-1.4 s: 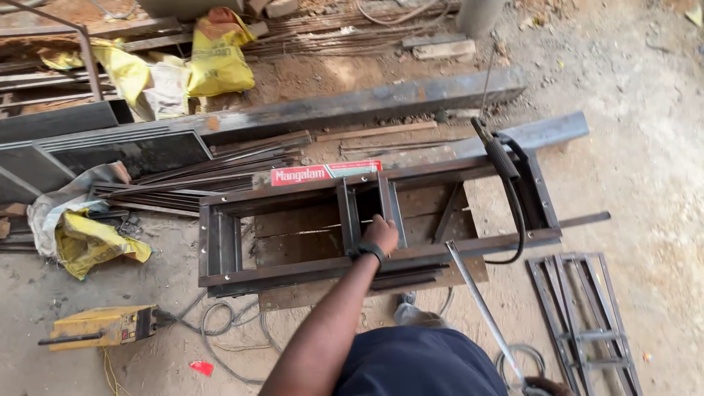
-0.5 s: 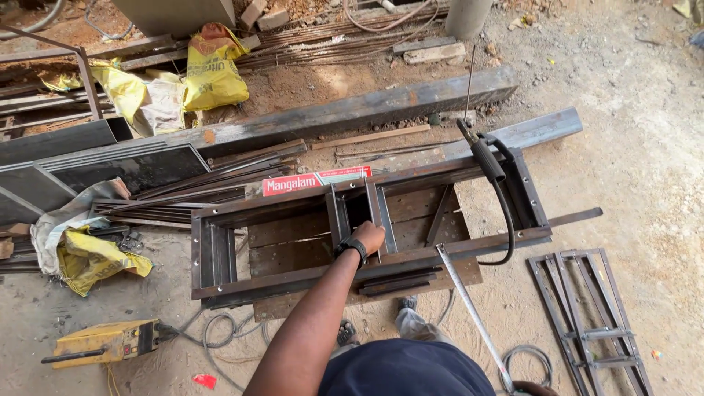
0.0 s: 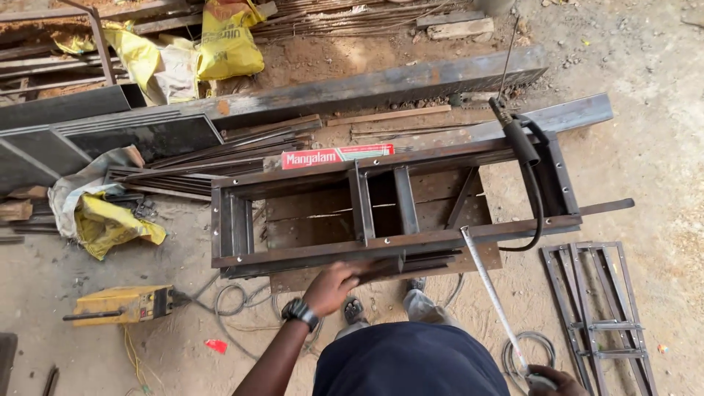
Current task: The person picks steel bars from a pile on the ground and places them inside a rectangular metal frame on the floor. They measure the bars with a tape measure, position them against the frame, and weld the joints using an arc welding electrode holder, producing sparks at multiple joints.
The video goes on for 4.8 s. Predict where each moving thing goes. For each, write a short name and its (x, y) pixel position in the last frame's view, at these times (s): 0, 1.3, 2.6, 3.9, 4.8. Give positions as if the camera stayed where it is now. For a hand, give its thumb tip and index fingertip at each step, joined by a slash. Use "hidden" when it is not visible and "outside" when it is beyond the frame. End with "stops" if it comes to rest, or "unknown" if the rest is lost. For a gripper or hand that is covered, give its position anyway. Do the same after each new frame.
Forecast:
tape measure: (540, 382) outside outside (486, 312) (468, 191)
short dark steel angle bar: (368, 270) (315, 274) stops
short dark steel angle bar: (418, 266) (418, 266) (411, 277) (405, 264) (405, 197)
left hand: (354, 277)/(354, 272) (401, 277)/(401, 270) (388, 281)/(390, 282) (394, 253)/(406, 255) (416, 238)/(397, 232)
right hand: (531, 390)/(529, 370) outside/(527, 387) outside (492, 313)/(470, 296) (461, 210)/(450, 202)

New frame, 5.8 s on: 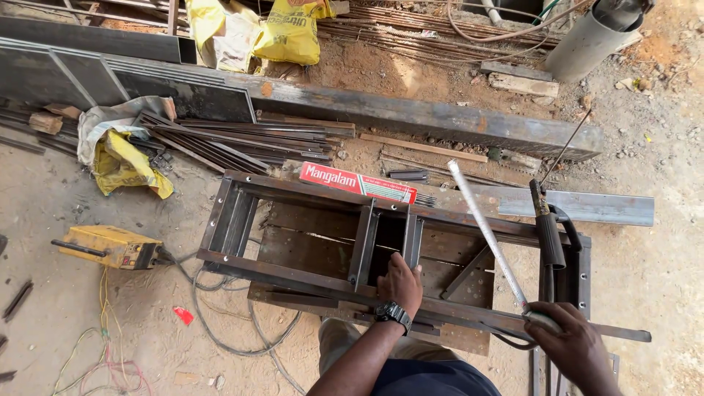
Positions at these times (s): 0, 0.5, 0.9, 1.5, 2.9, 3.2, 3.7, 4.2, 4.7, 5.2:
tape measure: (542, 322) (541, 243) (510, 233) (513, 240) (508, 232) stops
right hand: (525, 324)/(532, 310) (529, 250)/(530, 236) (497, 238)/(500, 231) (502, 244)/(506, 237) (497, 235)/(498, 233) stops

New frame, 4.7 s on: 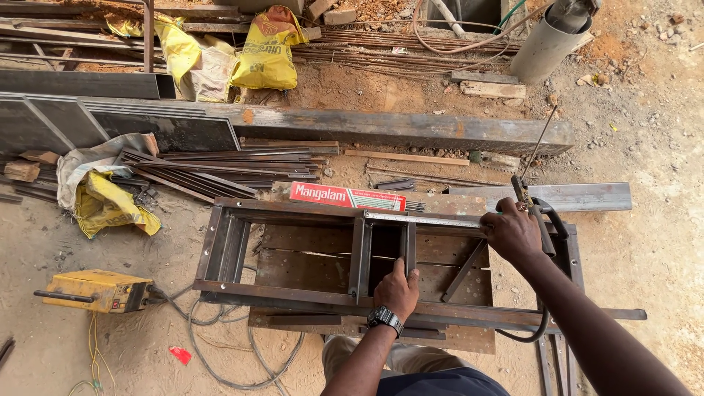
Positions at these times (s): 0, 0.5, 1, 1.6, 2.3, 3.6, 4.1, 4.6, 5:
tape measure: (492, 223) (494, 225) (501, 275) (496, 269) (455, 279) hidden hidden (437, 262) (437, 262)
welding electrode holder: (531, 208) (531, 208) (531, 208) (531, 208) (531, 208) (531, 208) (531, 208) (503, 210) (519, 213)
short dark steel angle bar: (409, 255) (410, 256) (408, 255) (410, 255) (408, 255) hidden (391, 256) (398, 255) (400, 258)
left hand: (416, 270)/(402, 260) (416, 271)/(402, 259) (416, 271)/(403, 276) (417, 271)/(404, 276) (414, 271)/(401, 267) (300, 298)/(290, 309) (400, 277)/(386, 271) (406, 272)/(393, 267) (406, 273)/(394, 267)
right hand: (483, 228)/(483, 224) (485, 230)/(485, 227) (488, 279)/(492, 274) (488, 278)/(483, 269) (448, 278)/(446, 269) (351, 228)/(348, 236) (395, 224)/(390, 232) (502, 232)/(533, 215) (521, 245)/(536, 231)

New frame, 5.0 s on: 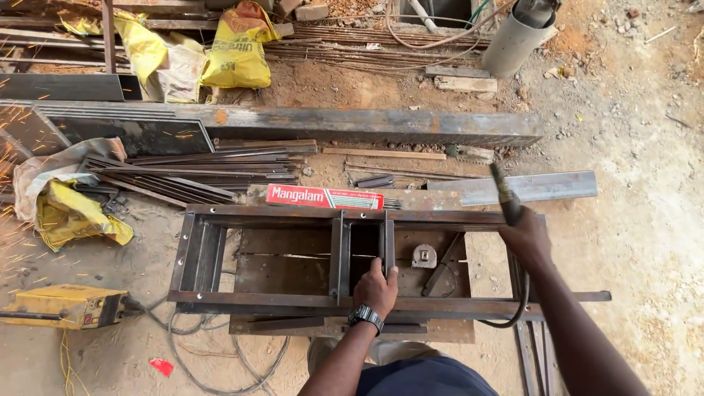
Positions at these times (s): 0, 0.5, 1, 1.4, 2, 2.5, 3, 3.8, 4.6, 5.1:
welding electrode holder: (509, 204) (498, 286) (461, 299) (453, 299) (451, 301) (455, 303) (474, 300) (481, 307) (519, 349) outside
right hand: (504, 233)/(517, 218) (502, 316)/(516, 276) (438, 345)/(474, 286) (432, 344)/(466, 283) (436, 349)/(465, 286) (434, 348)/(465, 286) (448, 340)/(487, 286) (453, 346)/(495, 295) (475, 385)/(530, 344) outside

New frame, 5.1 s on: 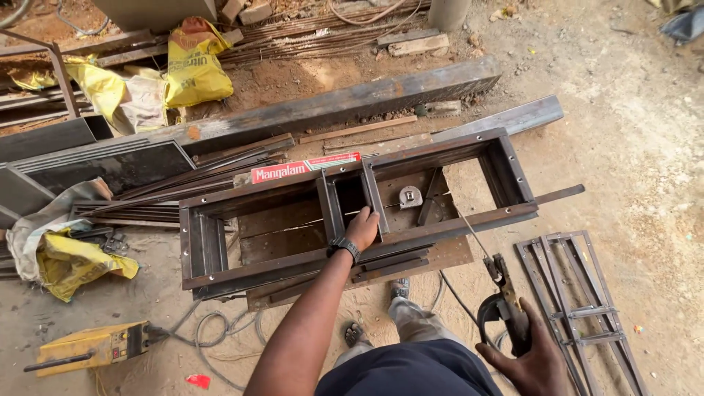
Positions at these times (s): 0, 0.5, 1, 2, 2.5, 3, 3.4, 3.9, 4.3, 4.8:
tape measure: (409, 197) (409, 197) (409, 197) (414, 193) (451, 230) (506, 337) (511, 254) (454, 215) stops
welding electrode holder: (509, 305) (540, 289) (507, 134) (491, 144) stops
left hand: (376, 211)/(370, 212) (380, 224)/(370, 217) (377, 231)/(371, 230) (380, 239)/(366, 235) (378, 232)/(374, 233) (363, 214)/(362, 198) (362, 209)/(359, 199) (366, 214)/(362, 200) (369, 213)/(362, 202) (364, 213)/(360, 206)
right hand: (483, 346)/(524, 302) (506, 323)/(551, 293) (505, 160)/(519, 138) (406, 217)/(403, 192) (441, 238)/(449, 225) (500, 343)/(500, 326) (496, 263)/(499, 254) (443, 222)/(442, 220) stops

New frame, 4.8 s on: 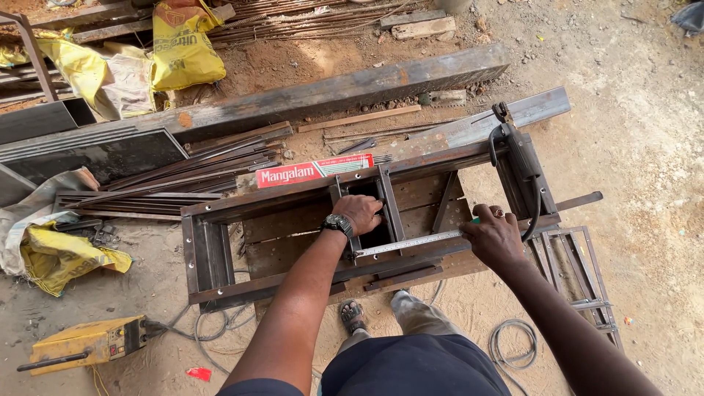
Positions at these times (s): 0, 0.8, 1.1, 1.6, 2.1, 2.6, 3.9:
tape measure: (479, 225) (432, 219) (430, 207) stops
welding electrode holder: (518, 151) (518, 151) (518, 151) (523, 134) (517, 291) (489, 325) (486, 331)
left hand: (381, 219)/(377, 211) (383, 209)/(371, 216) (385, 210)/(373, 211) (385, 210)/(375, 213) (385, 207)/(375, 211) (392, 207)/(381, 210) (391, 205)/(382, 209)
right hand: (465, 236)/(464, 233) (431, 218)/(430, 207) (477, 167)/(490, 151) (522, 156)/(534, 141) (521, 329)/(534, 286) (468, 375)/(503, 314) (466, 379)/(499, 310)

